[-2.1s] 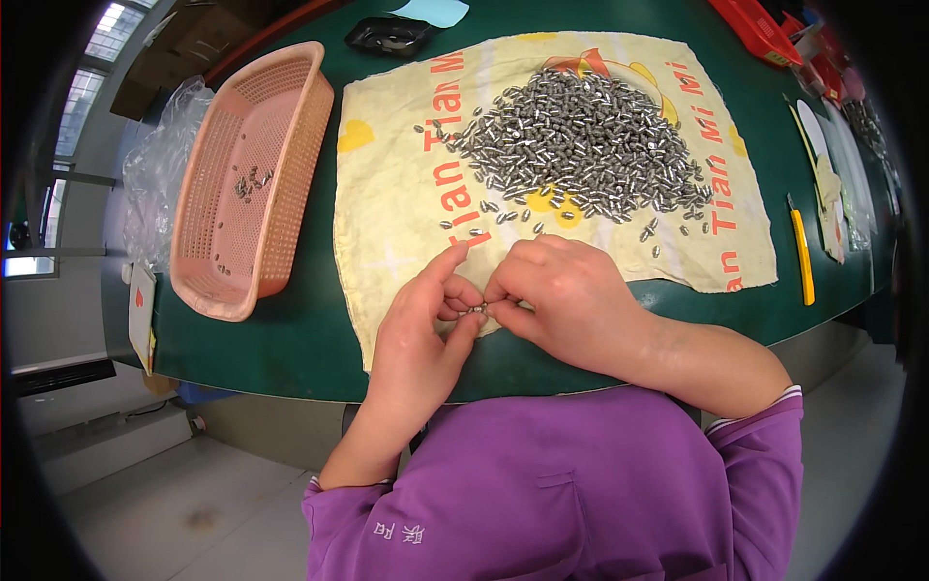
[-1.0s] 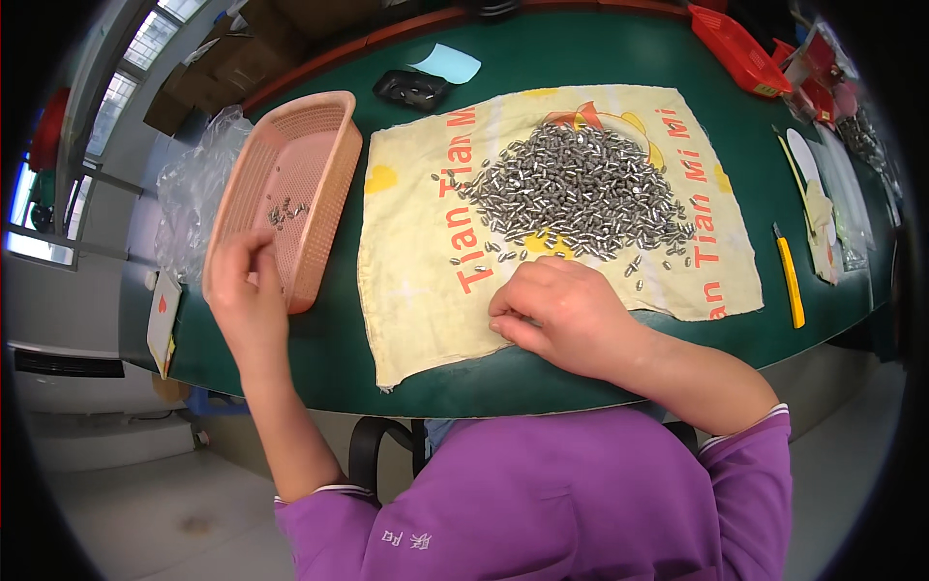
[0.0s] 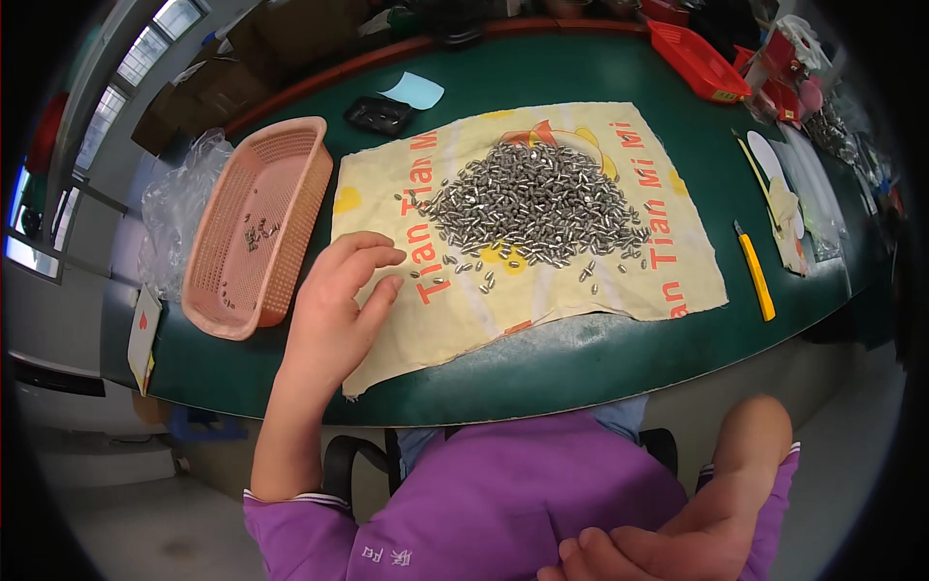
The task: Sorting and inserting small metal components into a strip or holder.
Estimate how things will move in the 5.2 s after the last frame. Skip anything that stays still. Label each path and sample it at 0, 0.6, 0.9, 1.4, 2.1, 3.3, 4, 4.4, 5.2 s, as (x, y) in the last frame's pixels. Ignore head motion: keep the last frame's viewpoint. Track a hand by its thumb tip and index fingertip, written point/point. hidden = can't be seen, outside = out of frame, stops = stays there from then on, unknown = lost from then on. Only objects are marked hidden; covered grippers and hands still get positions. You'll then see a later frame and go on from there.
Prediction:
small oval metal bead: hidden hidden hidden hidden hidden hidden (459, 283) (441, 293) (405, 314)
left hand: (392, 284)/(395, 258) (462, 282)/(461, 255) (467, 303)/(463, 265) (476, 318)/(472, 287) (474, 323)/(477, 302) (477, 321)/(484, 296) (458, 300)/(454, 276) (475, 310)/(469, 291) (397, 317)/(399, 299)
right hand: (584, 580)/(569, 555) (490, 277)/(488, 250) (500, 288)/(486, 267) (510, 300)/(504, 283) (509, 305)/(509, 293) (518, 290)/(505, 279) (511, 273)/(503, 261) (508, 274)/(502, 264) (755, 268)/(763, 245)

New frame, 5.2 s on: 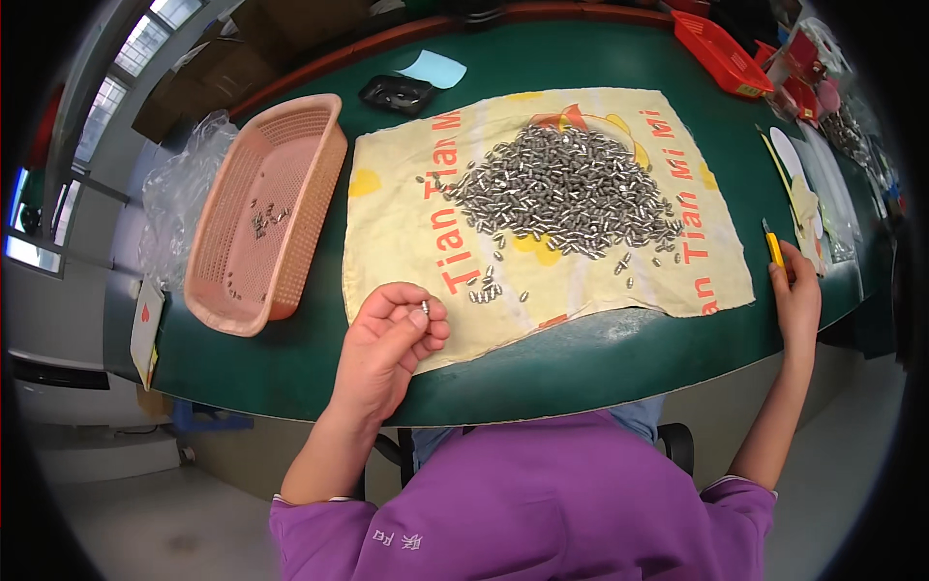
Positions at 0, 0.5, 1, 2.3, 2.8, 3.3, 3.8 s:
yellow utility knife: (777, 256) (560, 257) (480, 286) (466, 304) (464, 302) (467, 304) (507, 206)
left hand: (417, 310)/(418, 291) (409, 307)/(413, 287) (413, 314)/(417, 290) (418, 314)/(407, 279) stops
right hand: (776, 264)/(784, 242) (596, 271)/(566, 242) (500, 302)/(473, 274) (490, 321)/(466, 295) (493, 320)/(461, 292) (494, 320)/(464, 293) (532, 227)/(516, 198)

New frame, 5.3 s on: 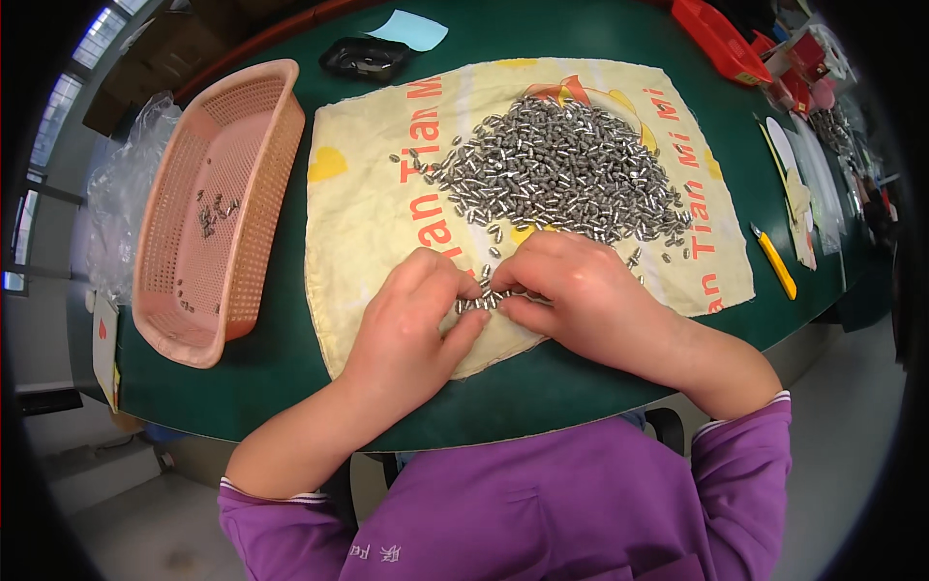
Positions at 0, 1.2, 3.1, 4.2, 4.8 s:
left hand: (470, 316)/(468, 295) (475, 332)/(475, 310) (476, 335)/(476, 314) (474, 334)/(469, 312) (466, 337)/(467, 305)
right hand: (513, 310)/(511, 291) (527, 317)/(524, 302) (570, 345)/(531, 316) (548, 363)/(509, 321) (538, 373)/(502, 330)

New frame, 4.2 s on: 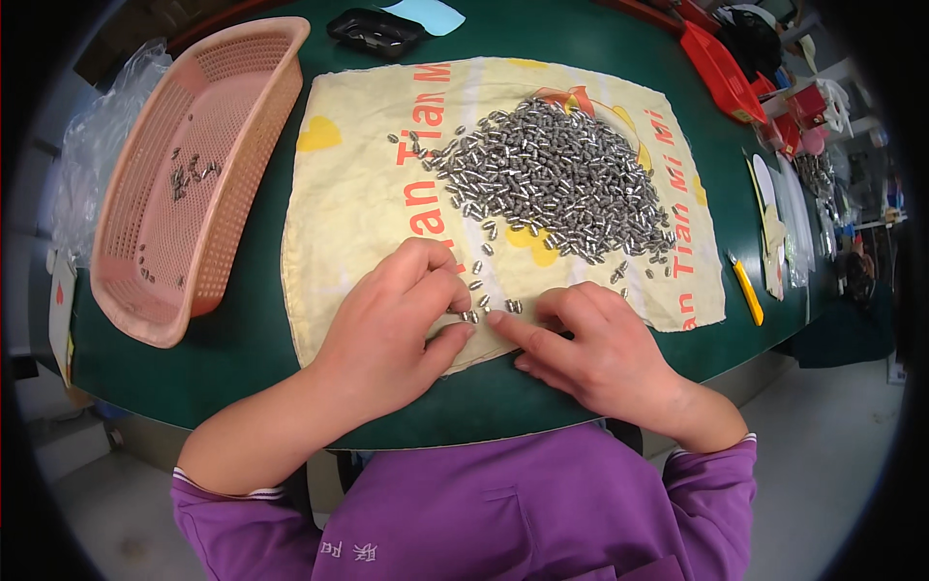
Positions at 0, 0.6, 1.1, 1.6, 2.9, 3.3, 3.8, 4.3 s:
yellow utility knife: (748, 289) (748, 289) (748, 289) (748, 289) (748, 289) (748, 289) (739, 276) (525, 386)
left hand: (454, 331)/(454, 308) (446, 334)/(453, 301) (446, 330)/(452, 300) (459, 335)/(452, 304) (462, 317)/(469, 297) (457, 314)/(466, 299) (381, 361)/(385, 351) (372, 369)/(364, 349)
right hand: (527, 366)/(494, 321) (517, 376)/(486, 329) (519, 373)/(488, 321) (521, 366)/(497, 316) (590, 360)/(590, 331) (598, 361)/(602, 331) (739, 283)/(748, 265) (529, 400)/(515, 362)

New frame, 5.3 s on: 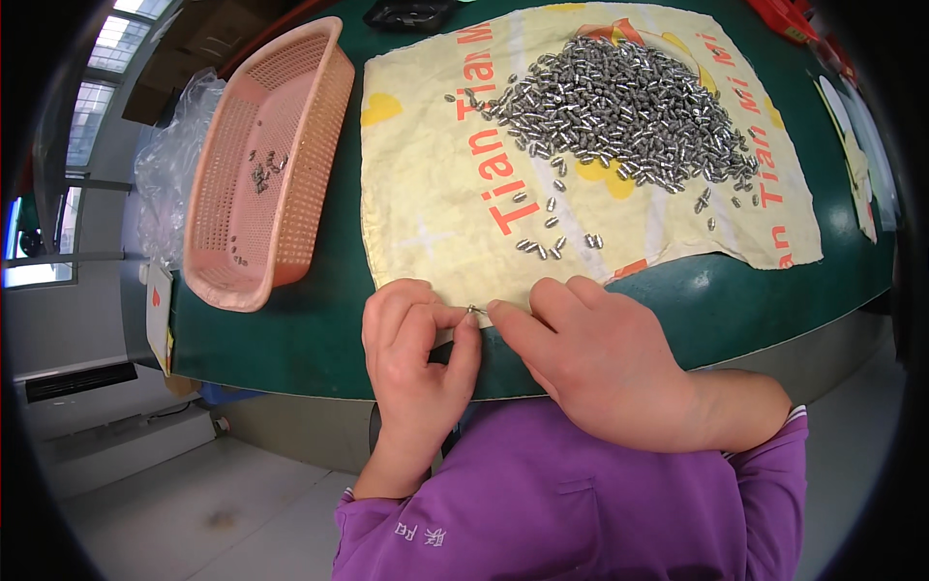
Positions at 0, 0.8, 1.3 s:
right hand: (539, 356)/(510, 319) (540, 353)/(521, 321) (552, 347)/(530, 323)

